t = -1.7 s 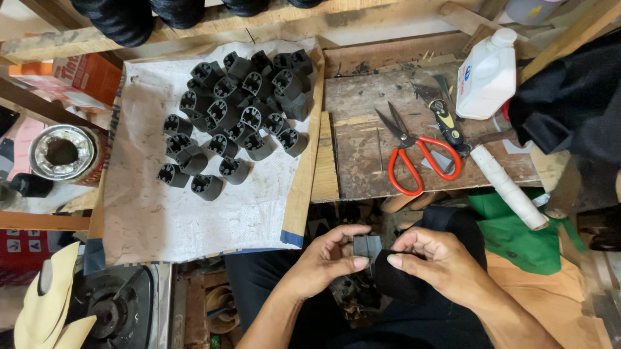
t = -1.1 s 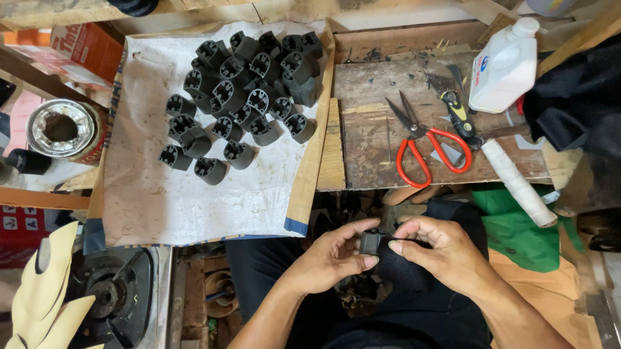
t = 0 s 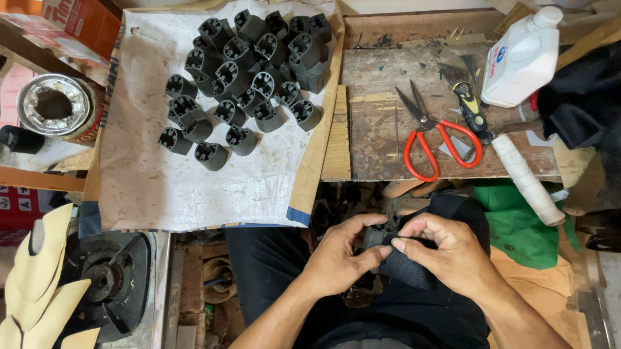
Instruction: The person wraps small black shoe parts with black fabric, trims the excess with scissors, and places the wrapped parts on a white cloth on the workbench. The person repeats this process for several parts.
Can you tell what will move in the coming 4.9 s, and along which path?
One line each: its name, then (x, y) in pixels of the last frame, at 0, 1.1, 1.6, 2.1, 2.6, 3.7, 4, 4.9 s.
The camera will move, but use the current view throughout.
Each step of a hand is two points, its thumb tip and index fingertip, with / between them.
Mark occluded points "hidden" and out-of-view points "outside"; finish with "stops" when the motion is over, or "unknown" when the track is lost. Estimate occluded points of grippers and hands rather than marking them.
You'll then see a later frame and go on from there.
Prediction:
small black shoe heel block: (376, 238) (377, 243) (378, 242) (371, 254) (377, 260) (382, 266) (382, 258) (370, 274)
black fabric strip: (408, 266) (409, 272) (408, 272) (403, 278) (407, 285) (407, 289) (412, 289) (404, 290)
left hand: (387, 252)/(386, 221) (393, 265)/(386, 225) (393, 255)/(387, 227) (376, 260)/(380, 238) (371, 268)/(380, 238) (383, 282)/(386, 245) (385, 285)/(384, 238) (368, 294)/(375, 252)
right hand: (399, 246)/(400, 241) (402, 250)/(406, 248) (402, 251)/(405, 250) (408, 265)/(412, 258) (401, 262)/(402, 262) (403, 264)/(408, 260) (407, 275)/(410, 259) (420, 274)/(425, 270)

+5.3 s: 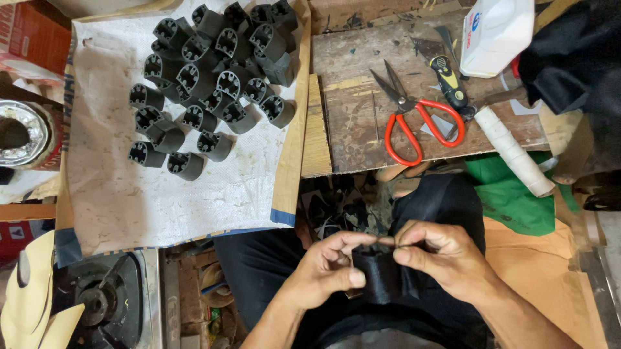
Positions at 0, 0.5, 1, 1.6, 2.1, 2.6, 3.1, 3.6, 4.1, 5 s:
small black shoe heel block: (374, 267) (370, 249) (367, 251) (374, 217) (354, 213) (362, 233) (359, 217) (348, 213) (339, 214) (351, 222)
black fabric strip: (408, 279) (401, 273) (400, 272) (402, 230) (392, 234) (404, 246) (400, 226) (383, 223) (369, 243) (384, 230)
left hand: (361, 278)/(372, 244) (377, 274)/(363, 224) (359, 277)/(366, 229) (369, 229)/(369, 185) (362, 234)/(347, 191) (359, 249)/(360, 204) (361, 235)/(345, 190) (351, 235)/(337, 190) (342, 233)/(329, 193) (358, 240)/(347, 201)
right hand: (398, 257)/(403, 256) (392, 257)/(402, 248) (400, 254)/(404, 250) (398, 212)/(400, 208) (398, 235)/(406, 226) (389, 229)/(395, 225) (374, 215)/(384, 213) (363, 228)/(372, 216) (375, 257)/(382, 245) (365, 228)/(374, 223)

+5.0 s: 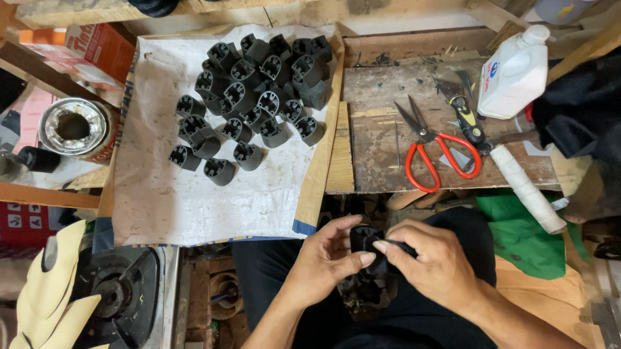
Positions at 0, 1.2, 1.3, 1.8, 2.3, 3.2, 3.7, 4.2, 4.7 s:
small black shoe heel block: (366, 241) (349, 225) (348, 222) (344, 212) (350, 213) (349, 216) (354, 219) stops
black fabric strip: (399, 252) (363, 244) (363, 242) (360, 230) (365, 231) (370, 233) (373, 239) (375, 241) (378, 245)
red-handled scissors: (427, 137) (427, 137) (428, 137) (416, 278) (406, 276) (407, 284) (402, 278) (402, 278) (396, 270)
left hand: (372, 259)/(363, 221) (342, 236)/(341, 212) (342, 232)/(342, 208) (336, 223)/(331, 198) (346, 224)/(339, 194) (347, 228)/(340, 196) (353, 233)/(348, 203) (354, 235)/(347, 204) (356, 238)/(350, 206)
right hand: (381, 247)/(390, 243) (428, 166)/(450, 141) (428, 167)/(450, 139) (420, 289)/(424, 305) (421, 308)/(402, 301) (413, 320)/(403, 300) (414, 276)/(397, 299) (417, 306)/(403, 306) (412, 277)/(388, 291)

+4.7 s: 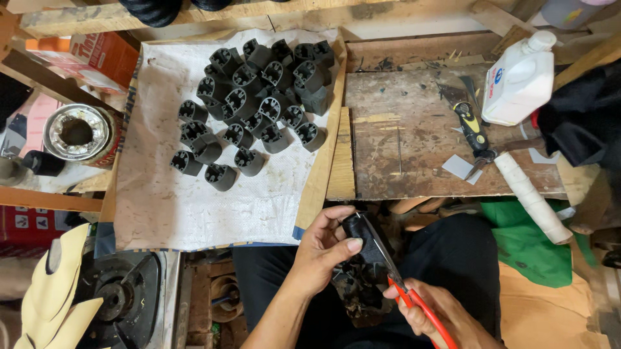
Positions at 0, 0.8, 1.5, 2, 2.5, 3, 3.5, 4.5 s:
small black shoe heel block: (358, 230) (368, 241) (407, 43) (345, 170) (368, 248) (346, 211) (338, 216) (345, 226)
black fabric strip: (379, 252) (388, 255) (375, 169) (367, 145) stops
red-handled scissors: (397, 278) (397, 276) (437, 260) (425, 262) (406, 248) (406, 255) (410, 260) (409, 268)
left hand: (357, 245)/(352, 212) (368, 257)/(373, 211) (406, 89)/(381, 30) (344, 178)/(329, 147) (369, 258)/(362, 235) (352, 228)/(334, 188) (348, 235)/(330, 198) (356, 243)/(346, 205)
right hand: (414, 284)/(390, 297) (414, 303)/(395, 299) (450, 296)/(417, 284) (412, 292)/(412, 284) (381, 279)/(390, 269) (395, 289)/(411, 260) (397, 299)/(419, 250) (401, 301)/(411, 265)

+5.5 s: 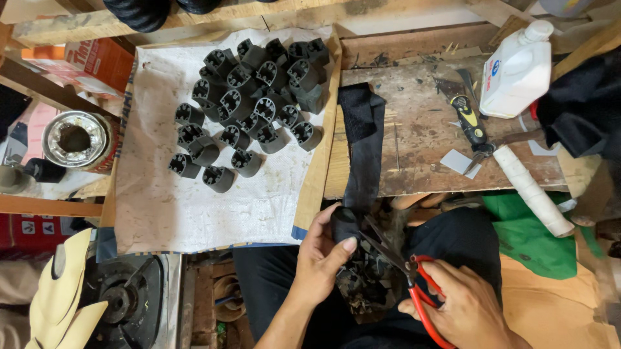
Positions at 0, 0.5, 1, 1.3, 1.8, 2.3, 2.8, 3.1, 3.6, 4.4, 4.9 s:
small black shoe heel block: (345, 225) (354, 234) (344, 226) (336, 232) (339, 234) (352, 232) (357, 242) (340, 233) (344, 234) (347, 248) (349, 241)
red-handled scissors: (408, 269) (402, 265) (424, 235) (418, 200) (407, 210) (386, 235) (391, 241) (403, 266) (398, 266) (404, 265) (415, 220)
left hand: (354, 241)/(345, 206) (367, 252)/(352, 214) (340, 239)/(336, 200) (337, 235)/(348, 209) (336, 239)/(345, 216) (359, 243)/(355, 215) (359, 253)/(355, 222) (345, 249)/(332, 212) (355, 252)/(333, 222) (337, 261)/(347, 228) (329, 245)/(349, 222)
right hand: (401, 307)/(412, 263) (400, 301)/(408, 261) (412, 265)/(430, 247) (407, 226)/(430, 216) (397, 236)/(420, 231) (379, 268)/(391, 263) (382, 268)/(401, 258) (399, 302)/(409, 258) (391, 303)/(404, 255) (403, 299)/(412, 251) (412, 251)/(435, 227)

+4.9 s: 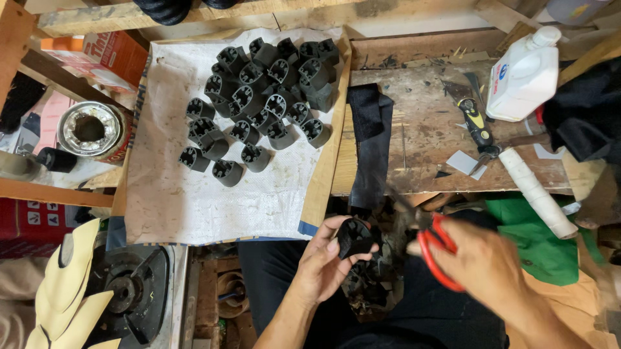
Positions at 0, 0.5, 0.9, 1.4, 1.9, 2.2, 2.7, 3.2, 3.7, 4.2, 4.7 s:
small black shoe heel block: (354, 238) (359, 248) (381, 254) (381, 257) (378, 259) (374, 259) (390, 262) (379, 245) (372, 244) (370, 244) (373, 250)
red-handled scissors: (420, 219) (434, 138) stops
left hand: (335, 241)/(354, 219) (340, 241)/(363, 223) (362, 241)/(380, 202) (359, 248)/(377, 213) (375, 258)/(387, 228) (352, 237)/(383, 225) (374, 246)/(389, 225) (381, 257)/(381, 236) (378, 257)/(368, 220) (385, 260)/(372, 222) (382, 261)/(371, 224)
right hand: (416, 250)/(439, 227) (429, 154)/(447, 142) (385, 236)/(367, 236) (395, 250)/(372, 237) (391, 256)/(375, 240) (383, 270)/(372, 239) (386, 280)/(375, 242) (398, 272)/(394, 237) (393, 264)/(388, 236) (386, 260)/(387, 239) (386, 277)/(387, 236)

